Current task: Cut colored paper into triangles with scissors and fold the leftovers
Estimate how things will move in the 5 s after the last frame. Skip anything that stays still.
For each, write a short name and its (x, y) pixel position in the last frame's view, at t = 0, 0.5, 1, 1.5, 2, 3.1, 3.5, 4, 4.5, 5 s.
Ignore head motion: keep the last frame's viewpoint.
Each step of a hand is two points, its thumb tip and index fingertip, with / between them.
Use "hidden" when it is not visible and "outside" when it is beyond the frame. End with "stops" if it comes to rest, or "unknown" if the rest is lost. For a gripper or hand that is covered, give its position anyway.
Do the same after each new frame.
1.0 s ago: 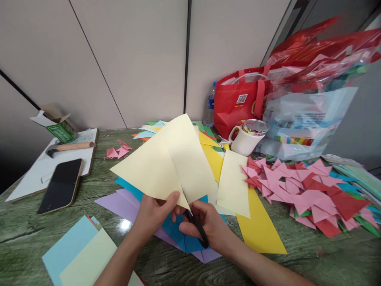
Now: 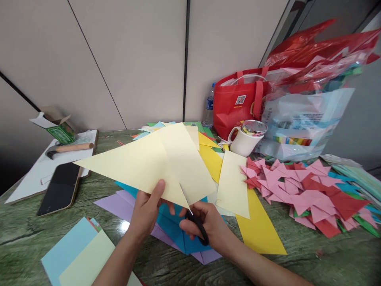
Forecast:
black-handled scissors: (194, 219) (193, 217) (195, 216) (193, 216) (198, 217) (198, 223) (199, 223) (199, 223) (200, 224) (200, 226)
pale yellow folded paper sheet: (153, 164) (127, 161) (140, 160) (144, 161) (151, 165) (156, 167) (159, 171) (152, 167) (145, 167) (144, 168)
left hand: (166, 181)/(169, 177) (163, 181)/(164, 184) (169, 185)/(168, 182) (170, 182)/(167, 177) (176, 189)/(175, 195) (178, 193)/(172, 208) (181, 196)/(175, 212) (167, 182)/(165, 180) (165, 183)/(158, 170) (163, 184)/(152, 167)
right hand: (177, 230)/(182, 219) (183, 236)/(184, 221) (188, 230)/(178, 208) (184, 232)/(176, 200) (185, 234)/(183, 216) (179, 232)/(180, 223) (178, 230)/(181, 218) (177, 226)/(181, 213) (178, 226)/(180, 213) (177, 227)/(183, 217)

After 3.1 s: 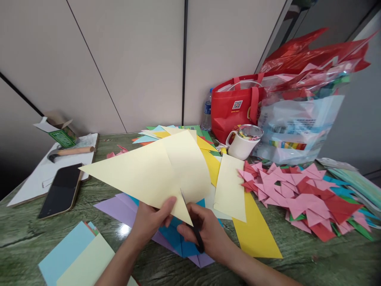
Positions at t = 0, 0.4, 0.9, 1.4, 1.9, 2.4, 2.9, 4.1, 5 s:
pale yellow folded paper sheet: (155, 172) (157, 175) (151, 172) (143, 171) (143, 172) (150, 174) (150, 174) (153, 173) (155, 175)
left hand: (175, 197)/(170, 212) (179, 200)/(172, 215) (165, 186)/(163, 183) (163, 187)/(156, 174) (161, 187)/(151, 171) (163, 188)/(154, 175) (163, 190)/(154, 174) (159, 182)/(152, 166) (162, 188)/(155, 173)
right hand: (176, 235)/(178, 226) (175, 233)/(178, 221) (174, 229)/(178, 217) (175, 229)/(178, 216) (174, 230)/(181, 220) (175, 228)/(181, 214) (177, 227)/(185, 218) (183, 224)/(185, 217) (176, 224)/(182, 212)

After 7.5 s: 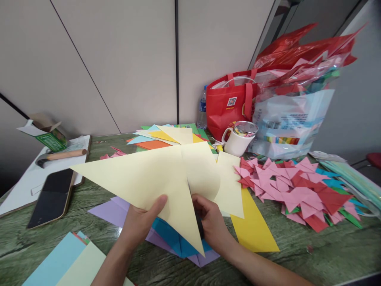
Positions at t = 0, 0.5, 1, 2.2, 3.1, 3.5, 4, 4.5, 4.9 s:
black-handled scissors: (199, 221) (199, 221) (199, 219) (202, 214) (203, 213) (202, 202) (200, 189) (197, 179) (197, 179)
pale yellow folded paper sheet: (159, 182) (159, 182) (161, 184) (166, 188) (167, 188) (167, 188) (168, 193) stops
right hand: (179, 219)/(183, 211) (179, 216)/(185, 212) (179, 217)/(185, 209) (182, 213)/(188, 203) (182, 211)/(188, 203) (182, 211)/(186, 200) (183, 211)/(188, 199) (184, 209)/(189, 198) (184, 207)/(191, 201)

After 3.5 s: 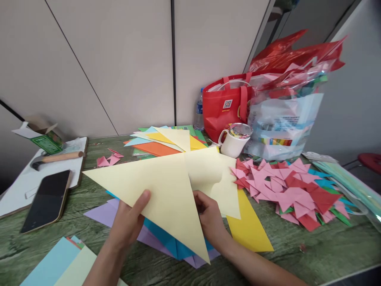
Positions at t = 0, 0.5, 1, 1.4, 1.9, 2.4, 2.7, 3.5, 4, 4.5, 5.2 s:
black-handled scissors: (197, 204) (196, 191) (193, 181) (193, 181) (199, 200) (199, 203) (198, 203) (200, 201) (201, 206) (202, 210) (203, 203)
pale yellow folded paper sheet: (164, 190) (165, 196) (164, 197) (164, 197) (167, 199) (166, 200) (164, 200) (167, 200) (169, 201) (169, 201) (173, 203)
left hand: (148, 188)/(145, 173) (156, 194)/(148, 178) (159, 194)/(149, 177) (159, 194)/(149, 176) (160, 195)/(153, 179) (159, 195)/(149, 177) (159, 193)/(148, 176) (161, 195)/(148, 175) (163, 196)/(150, 176) (162, 196)/(151, 175) (165, 200)/(161, 182)
right hand: (178, 213)/(182, 202) (180, 213)/(184, 201) (180, 211)/(186, 200) (180, 209)/(187, 203) (183, 209)/(189, 200) (183, 210)/(188, 200) (181, 211)/(187, 200) (187, 210)/(190, 200) (189, 209)/(190, 198) (187, 208)/(189, 198) (186, 202)/(190, 195)

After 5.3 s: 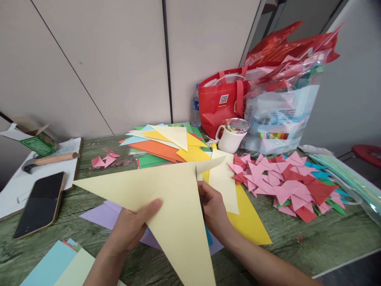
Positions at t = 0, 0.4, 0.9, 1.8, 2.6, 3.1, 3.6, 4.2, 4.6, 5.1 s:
black-handled scissors: (201, 200) (201, 204) (202, 203) (194, 184) (184, 215) (170, 230) (203, 196) (201, 181) (183, 203) (188, 205)
pale yellow folded paper sheet: (169, 201) (169, 201) (169, 204) (127, 177) (158, 135) stops
pale yellow paper offcut strip: hidden hidden hidden (180, 175) (230, 182) stops
bright blue folded paper sheet: (208, 235) (208, 235) (208, 235) (208, 235) (208, 235) (155, 198) (145, 155) (170, 153) (163, 140) (176, 154)
left hand: (161, 199)/(157, 180) (160, 199)/(159, 182) (161, 201)/(160, 184) (126, 177)/(128, 174) (144, 151)/(148, 153) (160, 199)/(154, 211) (142, 176)/(142, 173) (182, 175)/(171, 181) (169, 158)/(164, 154) (178, 172)/(175, 182)
right hand: (183, 200)/(188, 193) (184, 200)/(188, 195) (185, 199)/(190, 196) (198, 189)/(192, 177) (188, 225)/(180, 214) (178, 228)/(165, 228) (186, 195)/(190, 188) (182, 181)/(192, 166) (170, 220)/(170, 203) (176, 220)/(173, 200)

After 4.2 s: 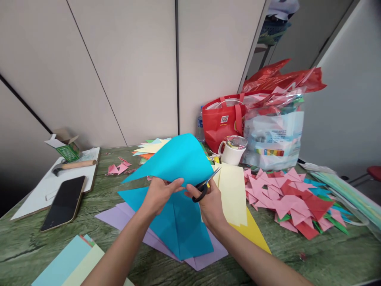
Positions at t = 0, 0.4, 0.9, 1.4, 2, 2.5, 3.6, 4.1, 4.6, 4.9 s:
black-handled scissors: (204, 187) (188, 205) (192, 207) stops
bright blue folded paper sheet: (179, 161) (175, 151) (183, 163) (185, 168) stops
left hand: (187, 180)/(179, 184) (178, 164)/(174, 162) (185, 178)/(182, 186) (185, 183)/(183, 191) (183, 185)/(183, 189) (185, 184)/(179, 191) (186, 185)/(182, 194) (187, 185)/(183, 195) stops
right hand: (187, 185)/(196, 175) (176, 217)/(177, 205) (181, 217)/(179, 202) (183, 219)/(180, 205) (183, 219)/(180, 207) (184, 217)/(181, 205) (181, 216)/(181, 206) (182, 217)/(181, 206) (180, 220)/(181, 206) (181, 217)/(181, 207)

